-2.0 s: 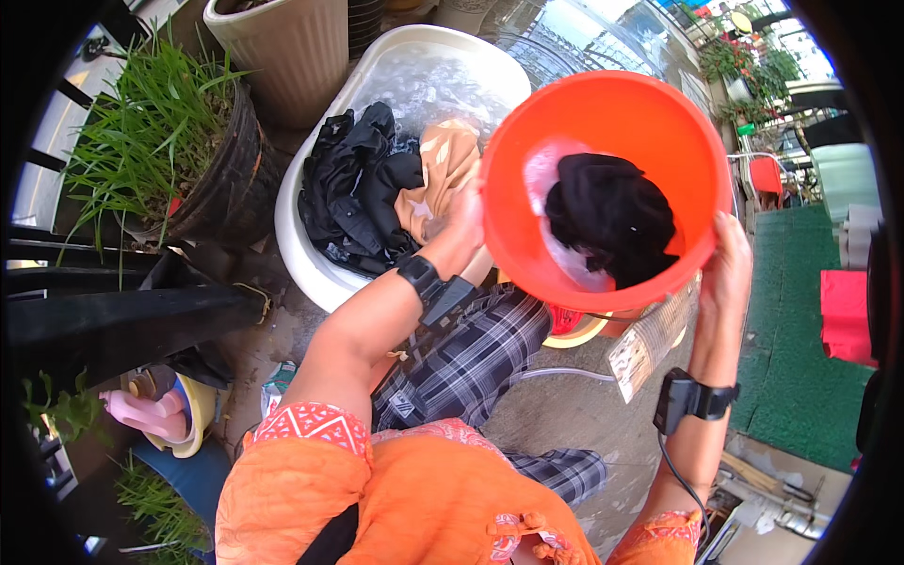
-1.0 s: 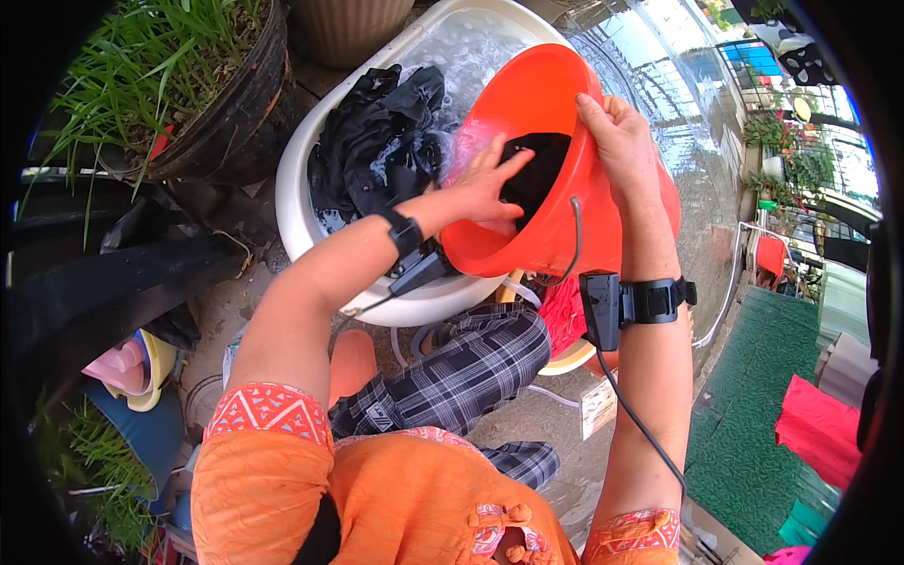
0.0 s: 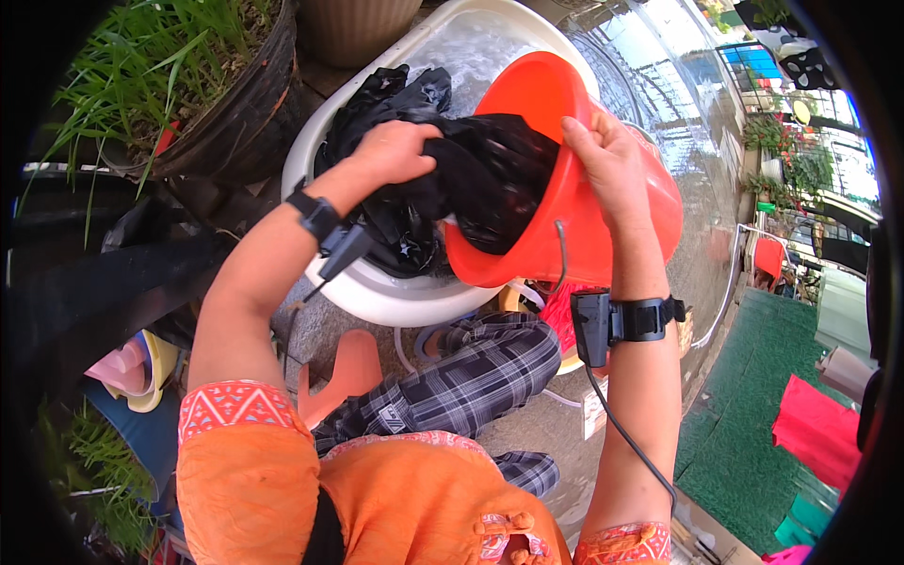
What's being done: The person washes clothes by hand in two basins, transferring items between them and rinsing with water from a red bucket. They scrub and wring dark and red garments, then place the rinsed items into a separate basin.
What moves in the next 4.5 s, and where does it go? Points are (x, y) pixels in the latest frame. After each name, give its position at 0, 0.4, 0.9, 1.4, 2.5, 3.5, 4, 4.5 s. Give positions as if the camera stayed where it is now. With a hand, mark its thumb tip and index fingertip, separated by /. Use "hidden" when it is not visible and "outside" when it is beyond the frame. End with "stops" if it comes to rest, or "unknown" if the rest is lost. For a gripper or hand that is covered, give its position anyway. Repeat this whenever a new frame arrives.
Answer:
red plastic bucket: (568, 184) (556, 180) (558, 167) (554, 155) (559, 149) (603, 131) (676, 189) (688, 184)
black garment: (473, 172) (418, 174) (419, 164) (437, 165) (460, 148) (409, 184) stops
dark grey garment: (379, 102) (379, 102) (379, 102) (363, 111) (387, 87) hidden hidden hidden
left hand: (426, 158)/(435, 139) (371, 167)/(377, 118) (420, 221)/(423, 188) (426, 213)/(423, 188) (422, 190)/(424, 187) (438, 100)/(450, 68) (574, 90)/(586, 60) (540, 83)/(548, 34)
right hand: (562, 121)/(582, 148) (530, 128)/(553, 150) (590, 100)/(589, 115) (567, 82)/(576, 103) (531, 84)/(565, 111) (744, 217)/(727, 197) (746, 292)/(730, 268) (790, 278)/(782, 264)

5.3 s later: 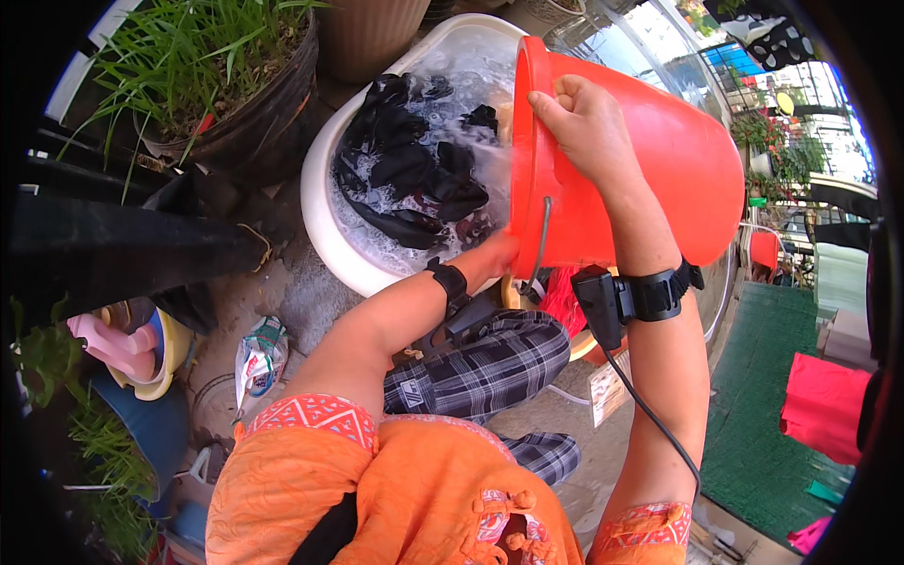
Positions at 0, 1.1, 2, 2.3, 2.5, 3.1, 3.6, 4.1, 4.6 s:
red plastic bucket: (621, 162) (592, 88) (583, 80) (612, 97) (607, 111) (643, 167) (655, 160) (586, 199) (586, 194)
black garment: (410, 169) (420, 164) (409, 138) stops
left hand: (534, 242)/(536, 226) (457, 235)/(473, 208) (434, 254)/(434, 251) (471, 139)/(487, 150) (454, 97)/(481, 113) (605, 124)/(605, 76) (532, 117)/(535, 73) (492, 208)/(484, 181) (493, 229)/(490, 210)
right hand: (529, 97)/(555, 101) (612, 63)/(626, 71) (615, 50)/(619, 55) (725, 108)/(718, 108) (719, 122)/(711, 125) (688, 272)/(676, 255) (746, 249)/(738, 237) (659, 187)/(662, 199) (567, 142)/(579, 156)

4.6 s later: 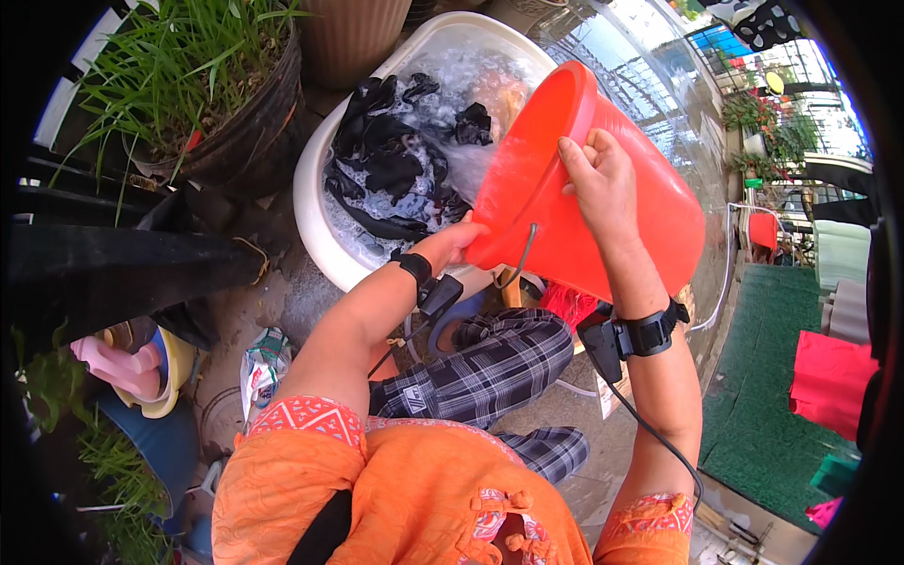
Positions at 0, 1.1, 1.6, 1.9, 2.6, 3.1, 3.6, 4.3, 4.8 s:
red plastic bucket: (582, 191) (710, 312) (656, 483) (591, 485) (570, 453) (566, 458) (556, 454) (560, 453) (549, 458)
translucent water hose: (573, 388) (573, 388) (573, 388) (573, 388) (556, 293) (558, 308) (519, 403) (553, 340) (554, 327)
left hand: (491, 232)/(487, 212) (614, 239)/(620, 217) (491, 198)/(482, 197) (502, 200)/(494, 198) (498, 267)/(514, 253) (508, 282)/(514, 270) (470, 281)/(473, 273) (501, 312)/(515, 303) (506, 303)/(514, 293)
right hand: (560, 140)/(572, 153) (758, 360)/(757, 355) (667, 534)/(667, 530) (611, 517)/(603, 519) (558, 508)/(555, 502) (554, 512)/(553, 504) (529, 497)/(525, 494) (535, 493)/(530, 490) (516, 493)/(515, 487)

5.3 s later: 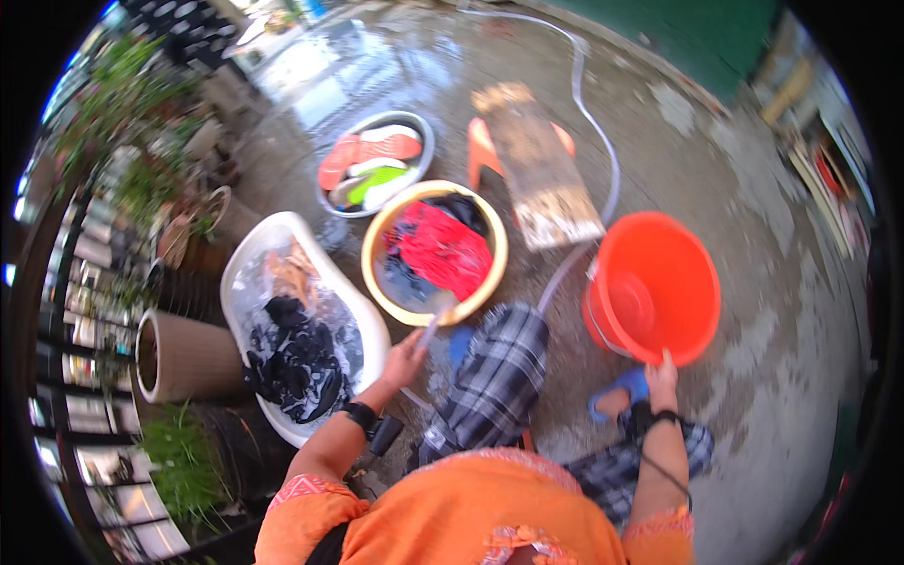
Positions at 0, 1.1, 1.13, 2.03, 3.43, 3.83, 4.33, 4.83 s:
red plastic bucket: (653, 290) (651, 294) (650, 294) (609, 323) (647, 322) (659, 291) (651, 305) (645, 309)
translucent water hose: (429, 331) (487, 264) (488, 266) (546, 262) (557, 268) (575, 282) (567, 276) (574, 280)
left hand: (423, 347)/(423, 329) (451, 310)/(461, 291) (457, 309)/(467, 291) (491, 286)/(503, 267) (489, 290)/(504, 271) (497, 300)/(515, 282) (491, 297)/(508, 277) (498, 299)/(515, 281)
right hand: (668, 346)/(662, 345) (662, 343)/(656, 347) (662, 343)/(656, 346) (623, 385)/(621, 383) (636, 390)/(636, 386) (650, 365)/(650, 362) (655, 373)/(654, 371) (647, 375)/(646, 373)

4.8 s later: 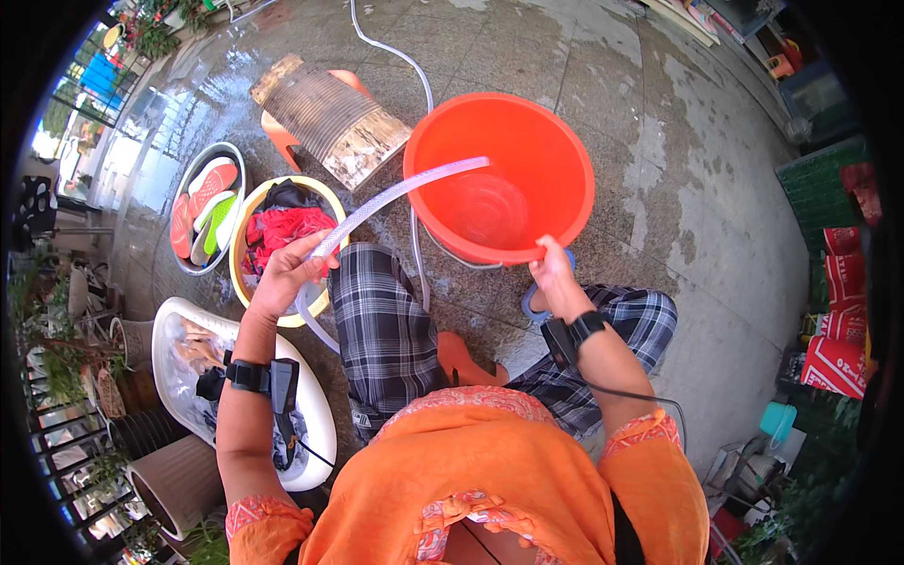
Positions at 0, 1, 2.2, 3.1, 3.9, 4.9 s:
red plastic bucket: (499, 179) (546, 149) (505, 152) (518, 165) (516, 170) (500, 152)
translucent water hose: (384, 198) (375, 205) (354, 222) (347, 222) (390, 196) (356, 191)
left hand: (323, 261)/(332, 234) (337, 249)/(345, 227) (324, 267)/(328, 248) (318, 270)/(322, 249) (358, 238)/(367, 214) (354, 174)/(366, 171)
right hand: (540, 238)/(539, 237) (601, 161)/(606, 162) (438, 154)/(437, 130) (470, 161)/(472, 132) (566, 212)/(572, 210) (351, 201)/(350, 205)

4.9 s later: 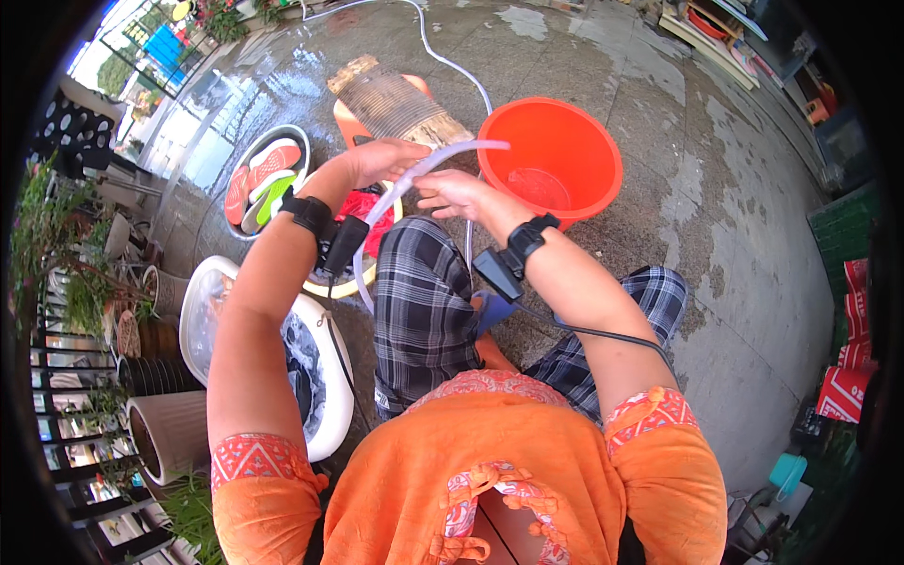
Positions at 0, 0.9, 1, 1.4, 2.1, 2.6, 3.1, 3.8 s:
red plastic bucket: (549, 160) (549, 160) (549, 160) (549, 160) (544, 146) (530, 105) stops
translucent water hose: (424, 165) (494, 189) (496, 193) (609, 240) (536, 222) (526, 189) (613, 120) (576, 119)
left hand: (424, 150)/(433, 154) (291, 204)/(299, 195) (289, 206)/(297, 195) (302, 191)/(311, 181) (456, 230)/(460, 226) (516, 254)/(519, 247) (475, 239)/(480, 233) (281, 255)/(283, 244)
right hand: (417, 175)/(414, 182) (597, 160)/(595, 159) (601, 163)/(600, 164) (628, 181)/(623, 188) (582, 192)/(615, 191) (542, 175)/(549, 180) (623, 152)/(630, 136) (595, 139)/(596, 123)

